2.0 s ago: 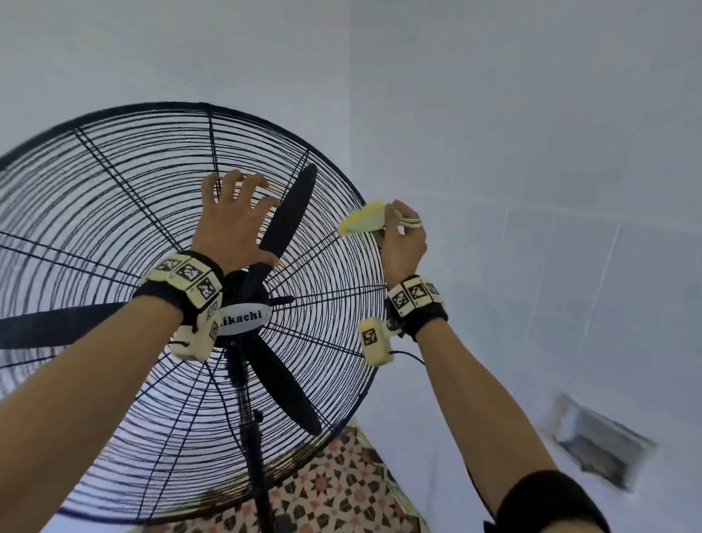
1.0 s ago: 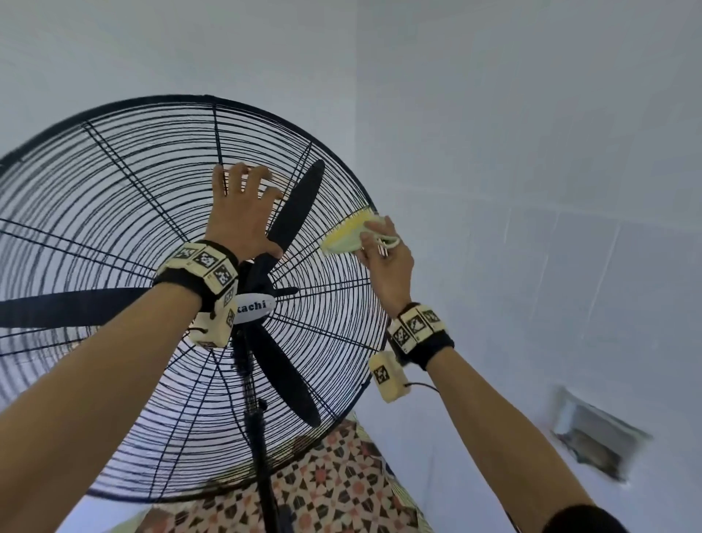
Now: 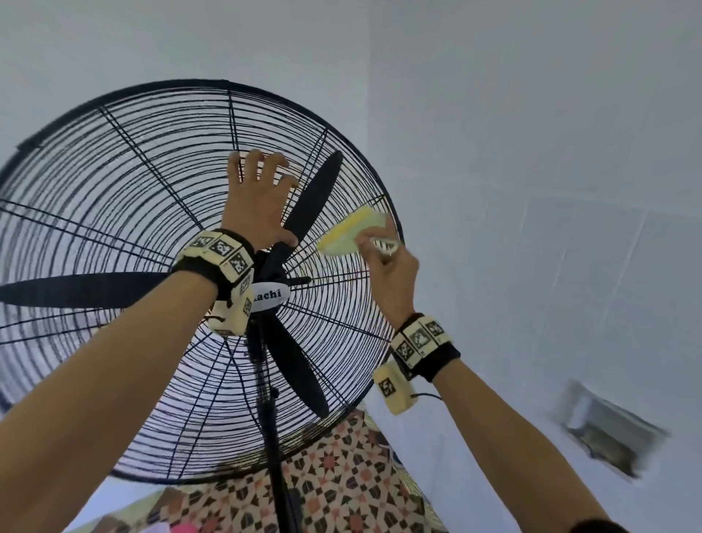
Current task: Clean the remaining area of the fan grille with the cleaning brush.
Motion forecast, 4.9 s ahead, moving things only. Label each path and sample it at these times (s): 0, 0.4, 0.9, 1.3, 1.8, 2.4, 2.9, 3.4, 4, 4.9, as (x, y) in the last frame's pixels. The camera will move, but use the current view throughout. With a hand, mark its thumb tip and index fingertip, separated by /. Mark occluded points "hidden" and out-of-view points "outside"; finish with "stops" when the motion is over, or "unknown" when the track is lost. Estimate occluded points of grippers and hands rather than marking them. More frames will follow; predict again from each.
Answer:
pale green cleaning brush with yellow bristles: (352, 232) (335, 249) (349, 232) (343, 242) (303, 271) (290, 279) (303, 265) (322, 239) (273, 264) (284, 254)
left hand: (297, 246)/(288, 184) (296, 247)/(287, 185) (266, 253)/(248, 184) (265, 257)/(244, 190) (260, 257)/(237, 191) (260, 257)/(238, 191) (260, 258)/(236, 192) (260, 255)/(236, 189) (249, 256)/(231, 190) (252, 256)/(235, 190)
right hand: (363, 240)/(364, 236) (344, 257)/(345, 249) (354, 240)/(357, 236) (347, 252)/(349, 248) (303, 285)/(304, 279) (294, 298)/(300, 295) (305, 280)/(308, 278) (322, 252)/(327, 252) (273, 281)/(284, 281) (283, 255)/(293, 250)

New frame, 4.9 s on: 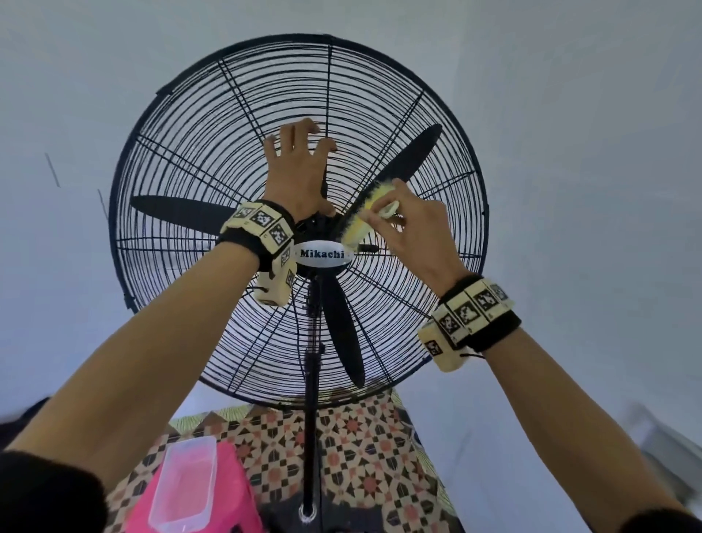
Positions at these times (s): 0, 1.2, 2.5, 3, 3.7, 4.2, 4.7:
pale green cleaning brush with yellow bristles: (369, 214) (377, 187) (410, 203) (394, 183) (415, 186) (403, 166) (435, 184)
left hand: (332, 215)/(326, 148) (335, 216)/(330, 148) (370, 175)/(366, 109) (370, 179)/(361, 105) (364, 178)/(352, 109) (366, 178)/(357, 106) (373, 147)/(378, 86)
right hand: (368, 215)/(377, 212) (383, 202)/(378, 197) (421, 200)/(438, 181) (412, 188)/(427, 165) (427, 179)/(443, 159) (421, 163)/(432, 141) (454, 159)/(466, 153)

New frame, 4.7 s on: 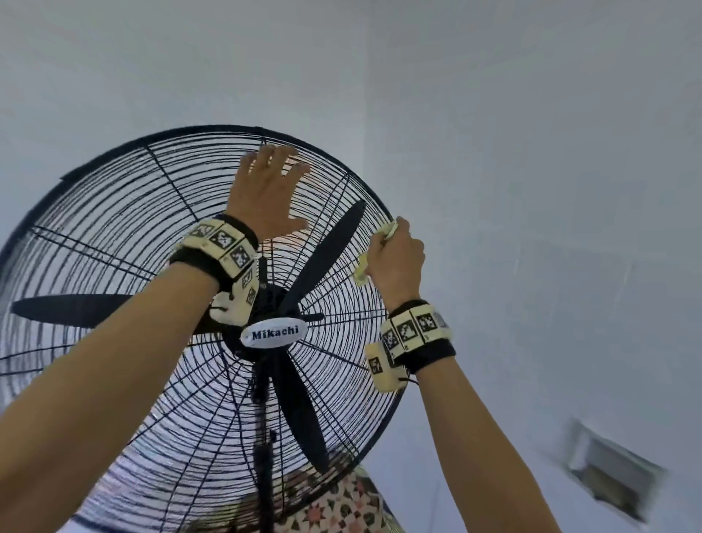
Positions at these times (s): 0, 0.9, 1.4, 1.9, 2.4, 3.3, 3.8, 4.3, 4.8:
pale green cleaning brush with yellow bristles: (371, 253) (365, 231) (373, 247) (366, 207) (379, 211) (387, 204) (382, 180) (380, 175) (415, 224)
left hand: (308, 223)/(305, 168) (315, 234)/(305, 168) (317, 234)/(307, 165) (318, 233)/(309, 164) (318, 234)/(307, 170) (338, 212)/(323, 160) stops
right hand: (385, 229)/(394, 222) (387, 205)/(384, 212) (388, 212)/(397, 213) (371, 185)/(373, 187) (403, 193)/(402, 192) (404, 178)/(405, 187) (401, 160)/(398, 179) (403, 158)/(399, 175) (433, 209)/(436, 218)

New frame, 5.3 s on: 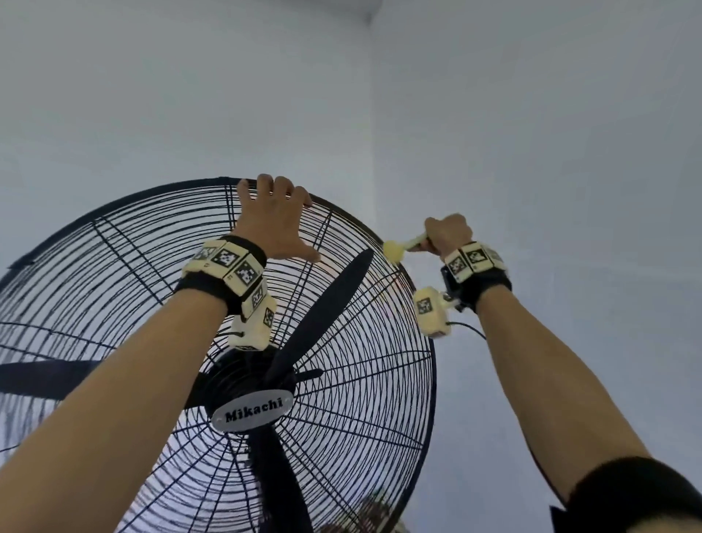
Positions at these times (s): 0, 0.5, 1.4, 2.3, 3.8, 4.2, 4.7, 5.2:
pale green cleaning brush with yellow bristles: (405, 247) (382, 221) (353, 198) (318, 233) (287, 293) (284, 314) (278, 313) (279, 337)
left hand: (322, 257)/(304, 201) (319, 257)/(302, 201) (273, 290)/(266, 213) (237, 296)/(208, 226) (236, 300)/(205, 230) stops
right hand: (429, 225)/(430, 238) (406, 200)/(409, 212) (374, 176)/(373, 195) (336, 192)/(340, 208) (301, 264)/(306, 263) (307, 275)/(309, 288) (300, 287)/(298, 279) (299, 317)/(298, 304)

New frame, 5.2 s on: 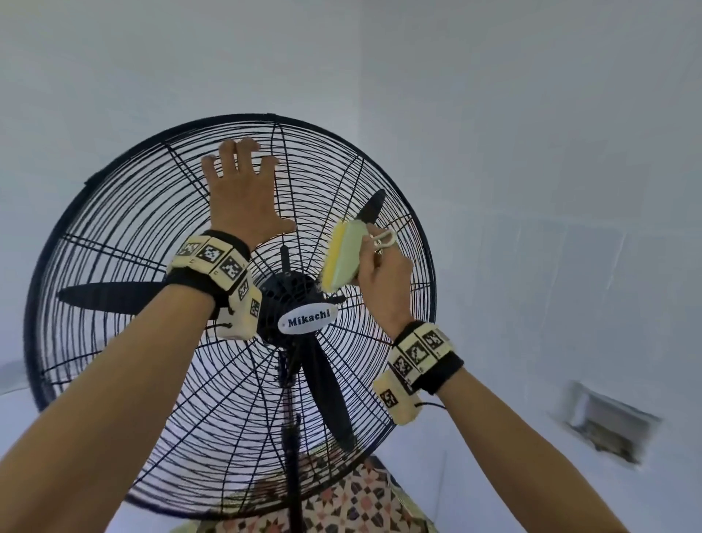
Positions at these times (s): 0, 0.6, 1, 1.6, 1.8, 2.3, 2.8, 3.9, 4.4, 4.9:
pale green cleaning brush with yellow bristles: (344, 254) (332, 300) (333, 303) (325, 331) (314, 278) (336, 273) (320, 258) (343, 242) (329, 214) (336, 214)
right hand: (366, 236)/(360, 228) (352, 276)/(343, 266) (357, 276)/(346, 272) (344, 293)/(332, 296) (332, 270)/(330, 252) (355, 263)/(353, 248) (341, 259)/(341, 238) (356, 225)/(353, 213) (346, 200)/(345, 188) (351, 198)/(347, 190)

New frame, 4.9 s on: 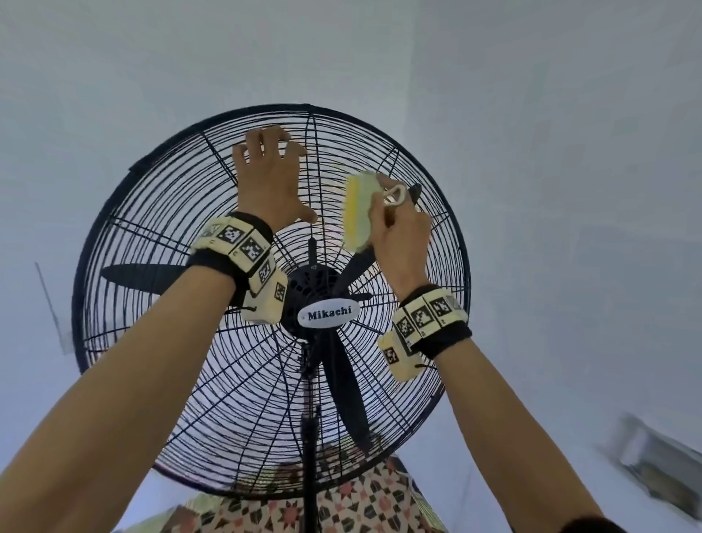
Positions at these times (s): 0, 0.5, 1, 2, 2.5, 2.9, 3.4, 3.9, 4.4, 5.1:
pale green cleaning brush with yellow bristles: (363, 210) (377, 199) (334, 188) (376, 183) (348, 157) (357, 145) (341, 132) (385, 111) (388, 123) (323, 95)
left hand: (315, 222)/(296, 156) (313, 220)/(291, 155) (316, 222)/(296, 154) (317, 220)/(297, 153) (320, 223)/(299, 154) (321, 221)/(301, 154) (323, 219)/(303, 152) (292, 158)/(262, 114) (283, 171)/(220, 117) (289, 174)/(223, 120)
right hand: (379, 193)/(376, 185) (393, 172)/(392, 172) (354, 170)/(349, 158) (390, 147)/(391, 152) (370, 130)/(369, 151) (382, 106)/(380, 133) (367, 92)/(366, 120) (387, 95)/(396, 107) (396, 92)/(402, 107) (329, 48)/(332, 70)

